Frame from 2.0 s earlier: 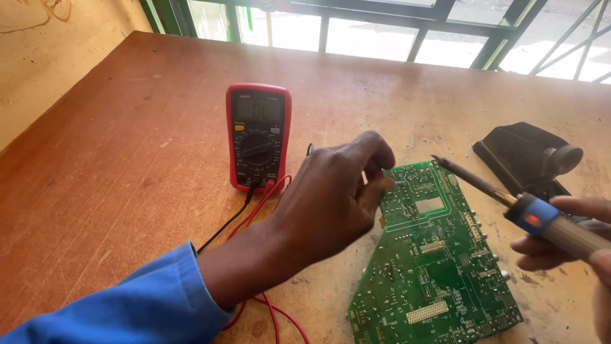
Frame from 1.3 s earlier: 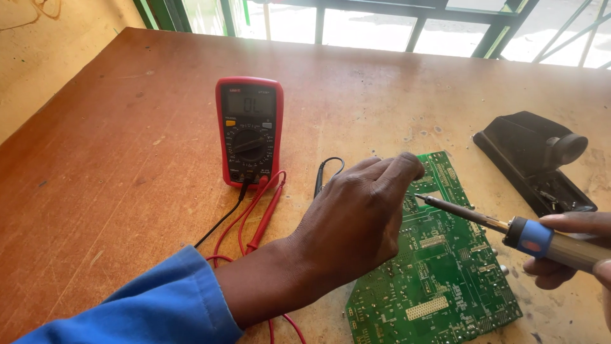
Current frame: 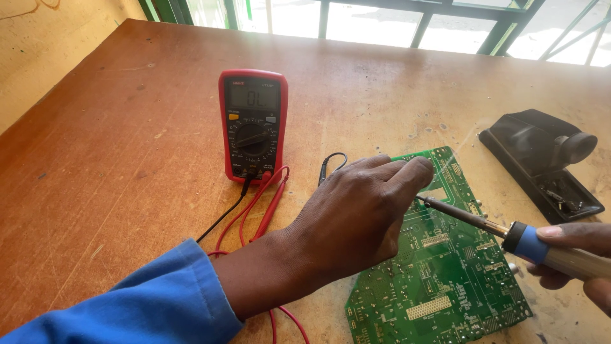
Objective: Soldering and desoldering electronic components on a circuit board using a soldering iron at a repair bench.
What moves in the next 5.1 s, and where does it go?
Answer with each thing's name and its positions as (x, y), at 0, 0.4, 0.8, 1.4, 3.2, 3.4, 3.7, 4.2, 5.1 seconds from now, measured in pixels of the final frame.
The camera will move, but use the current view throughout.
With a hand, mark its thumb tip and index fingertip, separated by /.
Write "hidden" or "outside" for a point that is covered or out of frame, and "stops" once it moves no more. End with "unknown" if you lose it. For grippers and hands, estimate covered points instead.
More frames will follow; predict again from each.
blue and grey soldering iron: (527, 243) (526, 244) (525, 242) (525, 242) hidden hidden hidden (556, 238) (511, 185)
left hand: (382, 206)/(413, 192) (383, 206)/(416, 189) (383, 205)/(411, 195) (388, 212)/(425, 185) (391, 212)/(423, 191) (390, 213)/(423, 190) (394, 211)/(425, 191) (375, 191)/(407, 166) (382, 203)/(363, 201)

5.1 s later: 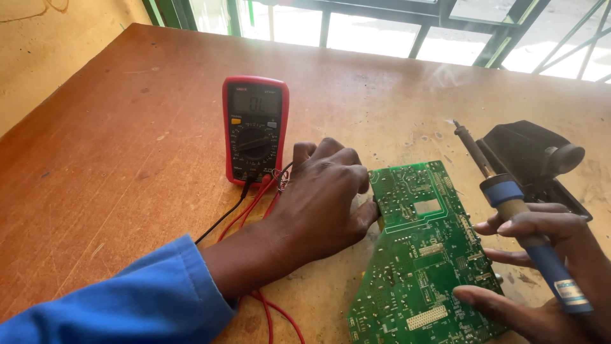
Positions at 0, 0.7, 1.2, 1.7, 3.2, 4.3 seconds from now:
blue and grey soldering iron: (502, 192) (506, 192) (521, 192) (536, 226) (500, 231) (506, 234)
green circuit board: (428, 260) (444, 257) (417, 246) (409, 242) (415, 252) (403, 254)
tangle of silver solder wire: (284, 180) (302, 184) stops
left hand: (378, 207)/(360, 204) (412, 207)/(427, 221) (386, 191)/(401, 207) (366, 195)/(379, 204) (358, 202)/(349, 208) (355, 200)/(350, 212)
right hand: (461, 296)/(508, 223) (468, 318)/(514, 218) (515, 265)/(532, 230) (594, 218)/(538, 202) (549, 233)/(499, 215) (558, 240)/(512, 218)

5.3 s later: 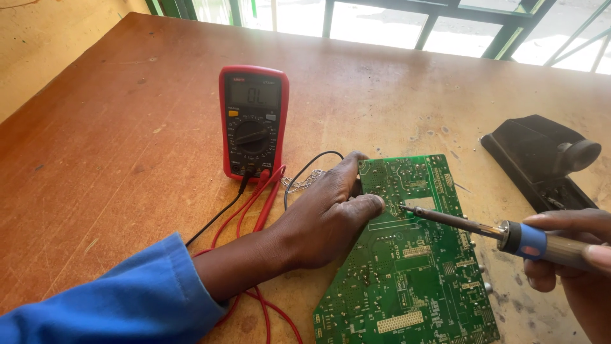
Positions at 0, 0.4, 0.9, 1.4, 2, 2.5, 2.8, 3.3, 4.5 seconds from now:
blue and grey soldering iron: (525, 241) (532, 241) (533, 244) (539, 246) (544, 243) (543, 245) (551, 245) (552, 244) (559, 174)
green circuit board: (411, 260) (411, 262) (398, 267) (397, 269) (399, 272) stops
left hand: (378, 200)/(373, 193) (380, 201)/(387, 191) (378, 205)/(392, 194) (380, 207)/(386, 179) (384, 211)/(397, 165) (385, 216)/(392, 196) (388, 217)/(394, 197) (390, 219)/(392, 199) (391, 216)/(385, 199)
right hand: (586, 245)/(534, 221) (587, 238)/(536, 219) (584, 238)/(536, 221) (583, 237)/(538, 222) (567, 232)/(535, 221) (575, 233)/(537, 222) (567, 237)/(542, 222) (602, 223)/(546, 219) (593, 200)/(570, 183)

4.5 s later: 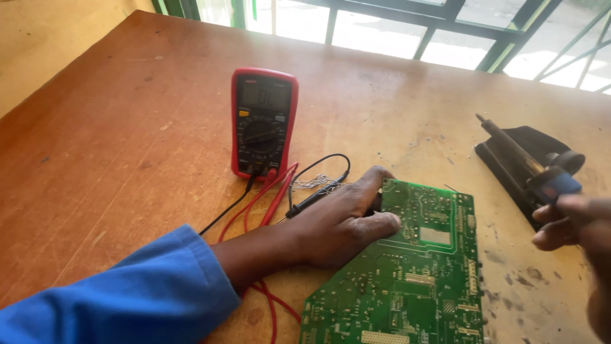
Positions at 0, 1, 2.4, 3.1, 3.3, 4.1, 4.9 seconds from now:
blue and grey soldering iron: (557, 185) (535, 204) (526, 193) (486, 185) (487, 189) (491, 203) (499, 203)
green circuit board: (407, 273) (442, 232) stops
black cylindrical capacitor: hidden (368, 340) (439, 265) (418, 236) (422, 243) (429, 254) (440, 260)
left hand: (398, 218)/(391, 202) (374, 229)/(423, 148) (450, 291)/(462, 259) (424, 249)/(421, 215) (428, 254)/(429, 223) (431, 265)/(429, 240) (434, 258)/(438, 235)
right hand: (588, 211)/(566, 195) (474, 319)/(529, 230) (469, 287)/(525, 227) (453, 249)/(502, 216) (449, 259)/(501, 220) (455, 267)/(508, 241) (466, 276)/(517, 244)

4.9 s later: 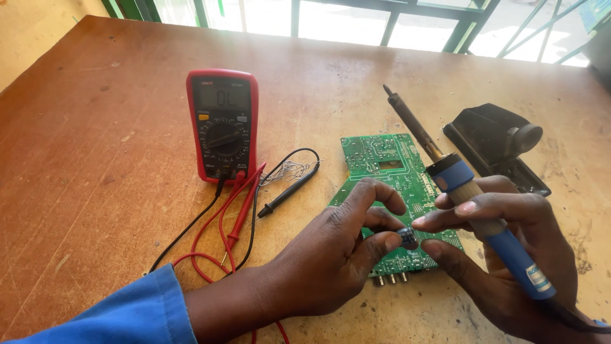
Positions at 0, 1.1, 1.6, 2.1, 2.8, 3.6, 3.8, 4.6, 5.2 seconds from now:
blue and grey soldering iron: (452, 175) outside (604, 122) outside (420, 190) (523, 138) (533, 135) (543, 135) (522, 147)
green circuit board: (399, 203) (399, 203) (399, 203) (399, 203) (390, 218) (458, 208) (454, 213) (427, 218) (407, 219)
black cylindrical capacitor: (407, 237) (542, 158) (541, 170) hidden hidden hidden hidden hidden hidden
left hand: (397, 235)/(399, 212) (393, 218)/(386, 201) (352, 198)/(342, 176) (368, 201)/(348, 173) (359, 182)/(352, 156) (342, 188)/(357, 171) (343, 190)/(353, 168) (339, 187)/(335, 148) (358, 194)/(334, 143)
right hand: (429, 249)/(469, 212) (538, 171)/(608, 128) (535, 173)/(587, 134) (558, 145)/(606, 121) (395, 298)/(431, 226) (527, 169)/(523, 156) (552, 164)/(569, 142) (527, 171)/(566, 142) (475, 204)/(524, 165)

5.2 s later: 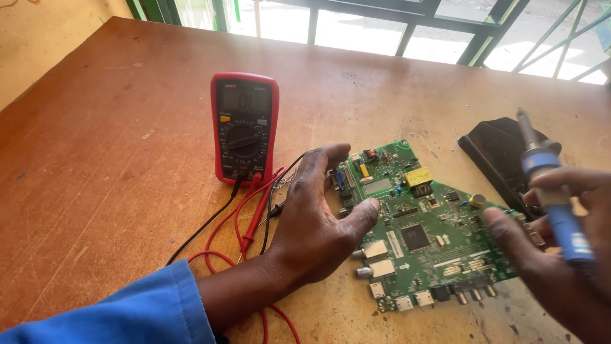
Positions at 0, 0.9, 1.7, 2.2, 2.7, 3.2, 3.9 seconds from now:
blue and grey soldering iron: (541, 162) (468, 202) (459, 201) (464, 196) (479, 199) (474, 208) (474, 212)
green circuit board: (422, 229) (403, 238) (402, 241) (412, 242) stops
left hand: (374, 203)/(351, 150) (379, 225)/(366, 174) (385, 233)/(371, 176) (385, 237)/(374, 182) (384, 236)/(374, 185) stops
right hand: (490, 218)/(542, 181) (448, 248)/(462, 228) (453, 245)/(453, 224) (473, 234)/(482, 190) (499, 231)/(500, 193) (500, 234)/(495, 197) (503, 234)/(498, 202)

